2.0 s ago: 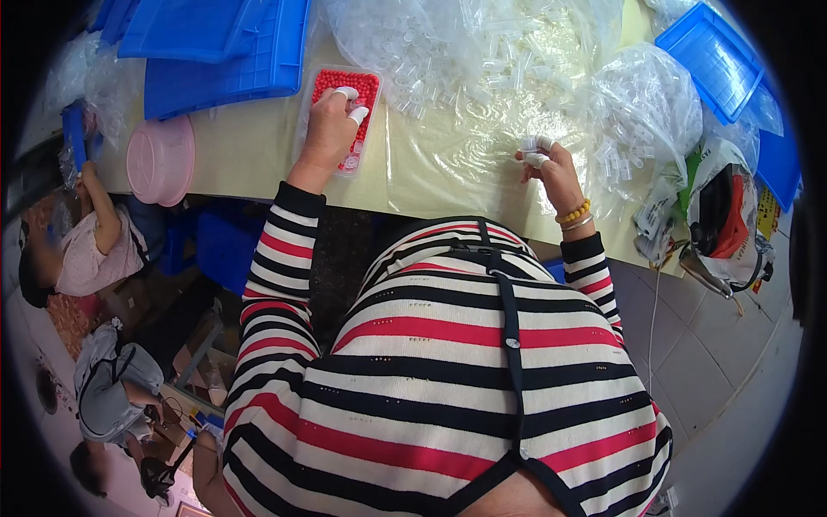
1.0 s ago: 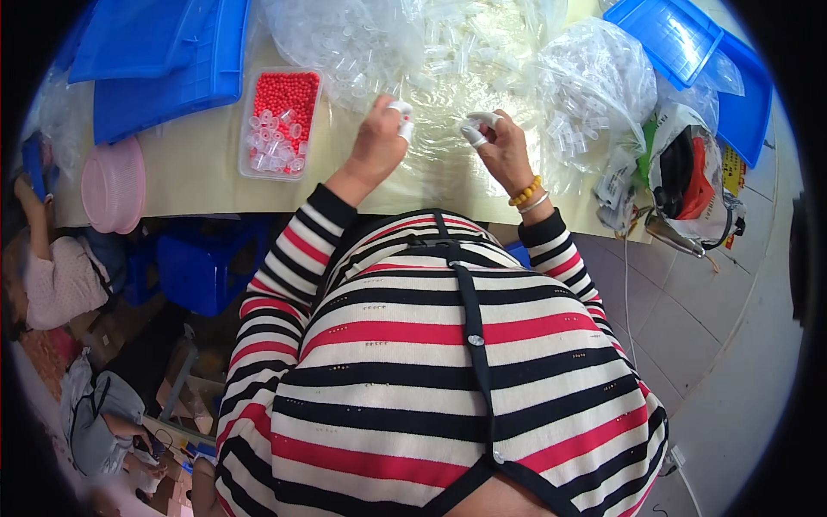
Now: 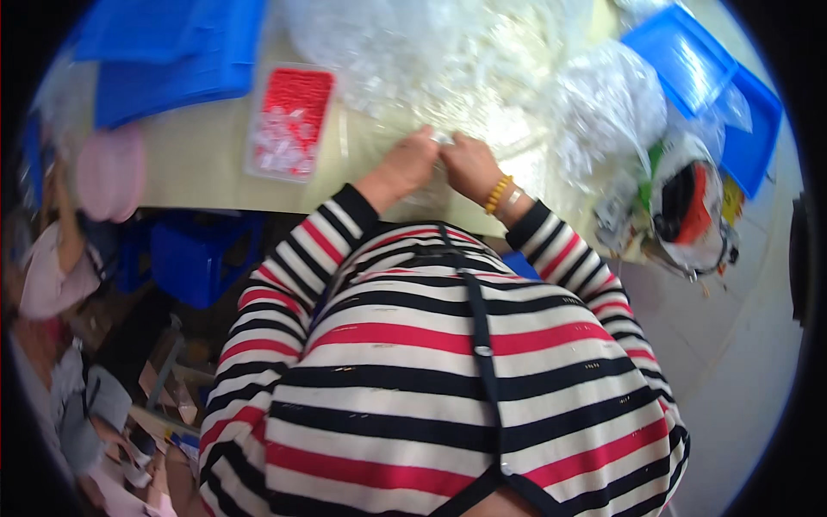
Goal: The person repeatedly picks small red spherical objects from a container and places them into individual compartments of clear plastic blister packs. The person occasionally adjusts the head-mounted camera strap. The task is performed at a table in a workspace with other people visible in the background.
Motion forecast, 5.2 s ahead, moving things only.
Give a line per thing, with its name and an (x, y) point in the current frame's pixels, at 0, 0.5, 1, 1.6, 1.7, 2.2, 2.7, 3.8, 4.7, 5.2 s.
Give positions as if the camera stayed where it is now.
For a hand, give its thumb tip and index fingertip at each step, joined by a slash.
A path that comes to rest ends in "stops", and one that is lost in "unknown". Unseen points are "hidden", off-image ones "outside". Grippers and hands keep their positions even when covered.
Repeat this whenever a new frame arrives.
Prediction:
small clear plastic tube: hidden hidden (421, 76) (456, 117) (455, 116) (460, 121) (456, 127) (428, 128) (424, 132) hidden
left hand: (410, 147)/(417, 143) (270, 115)/(269, 101) (272, 108)/(275, 92) (292, 109)/(289, 101) (293, 107)/(286, 101) (292, 106)/(277, 108) (334, 98)/(325, 99) (412, 143)/(411, 132) (408, 144)/(411, 143) (281, 133)/(281, 122)
right hand: (433, 155)/(432, 154) (567, 120)/(570, 119) (418, 90)/(423, 84) (450, 126)/(452, 122) (452, 125)/(449, 121) (453, 129)/(462, 124) (457, 136)/(457, 124) (432, 139)/(439, 138) (435, 149)/(433, 148) (577, 127)/(576, 121)

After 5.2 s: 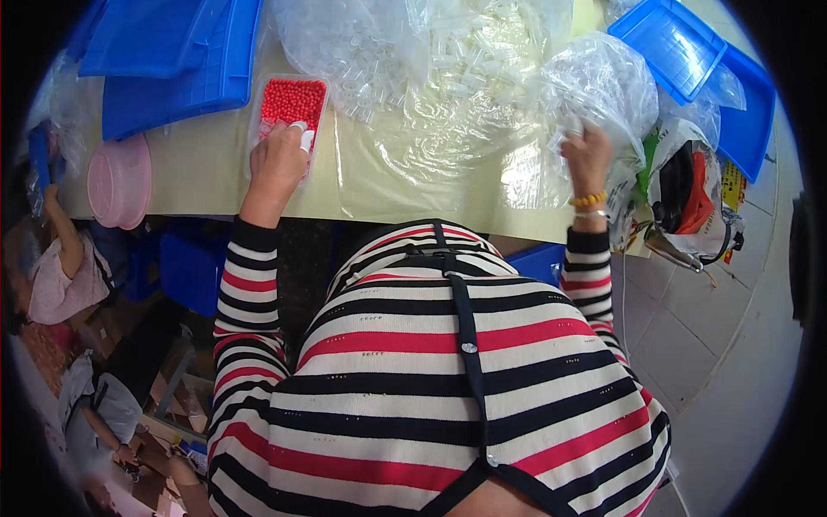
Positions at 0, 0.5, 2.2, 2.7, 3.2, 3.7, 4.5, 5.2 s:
small clear plastic tube: hidden (453, 93) (431, 136) (471, 149) hidden hidden hidden hidden
small clear plastic tube: hidden hidden hidden hidden hidden (454, 89) (459, 125) (459, 125)
left hand: (298, 140)/(298, 130) (295, 133)/(302, 120) (427, 144)/(443, 122) (417, 154)/(426, 147) (297, 111)/(296, 104) (303, 122)/(308, 106) (306, 112)/(305, 110) (313, 113)/(302, 117)
right hand: (582, 138)/(581, 132) (453, 105)/(456, 102) (446, 156)/(448, 157) (460, 161)/(456, 160) (521, 114)/(522, 114) (455, 98)/(458, 94) (468, 122)/(453, 116) (453, 132)/(453, 130)

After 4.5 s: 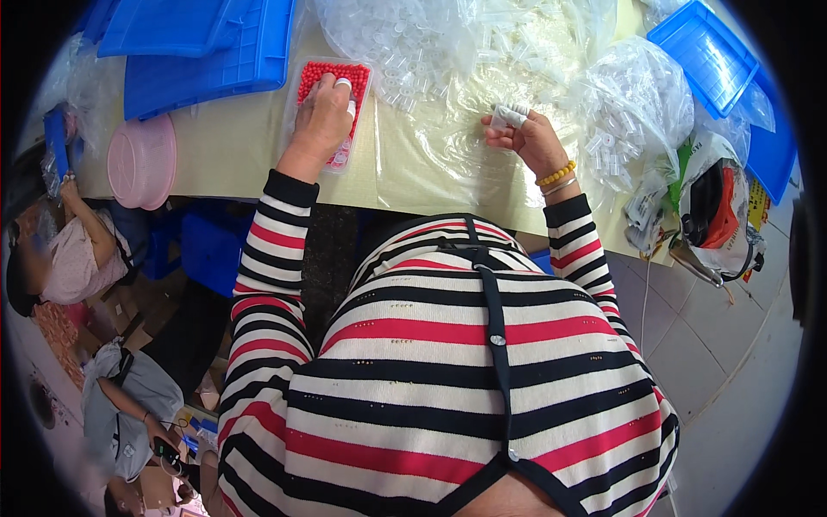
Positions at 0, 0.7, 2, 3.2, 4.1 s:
small clear plastic tube: (499, 119) (499, 119) (462, 121) (473, 138) hidden
left hand: (342, 99)/(341, 97) (349, 100)/(338, 103) (446, 139)/(452, 128) (450, 138)/(455, 133) (341, 106)/(340, 99)
right hand: (508, 117)/(493, 109) (493, 125)/(493, 123) (471, 139)/(474, 137) (473, 147)/(472, 143) (545, 105)/(553, 103)

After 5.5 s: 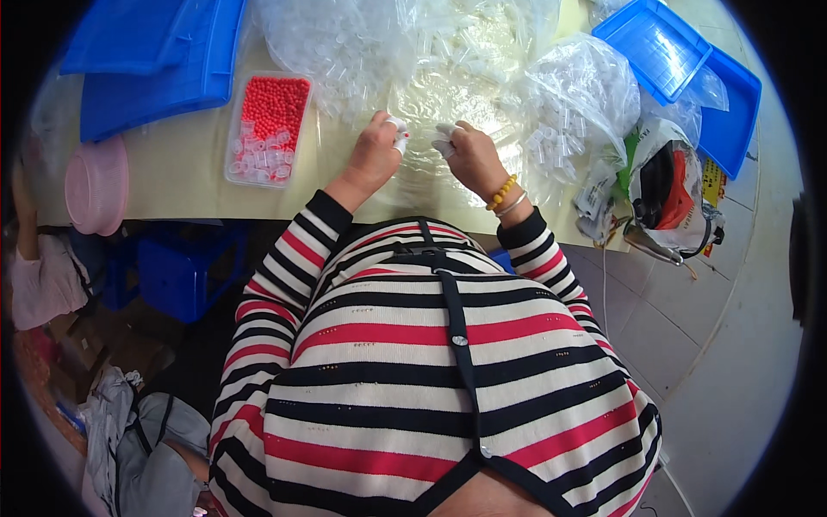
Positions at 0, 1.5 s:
small clear plastic tube: (439, 134) (491, 134)
left hand: (399, 134)/(399, 128) (388, 160)/(391, 148)
right hand: (443, 145)/(443, 133) (501, 142)/(504, 143)

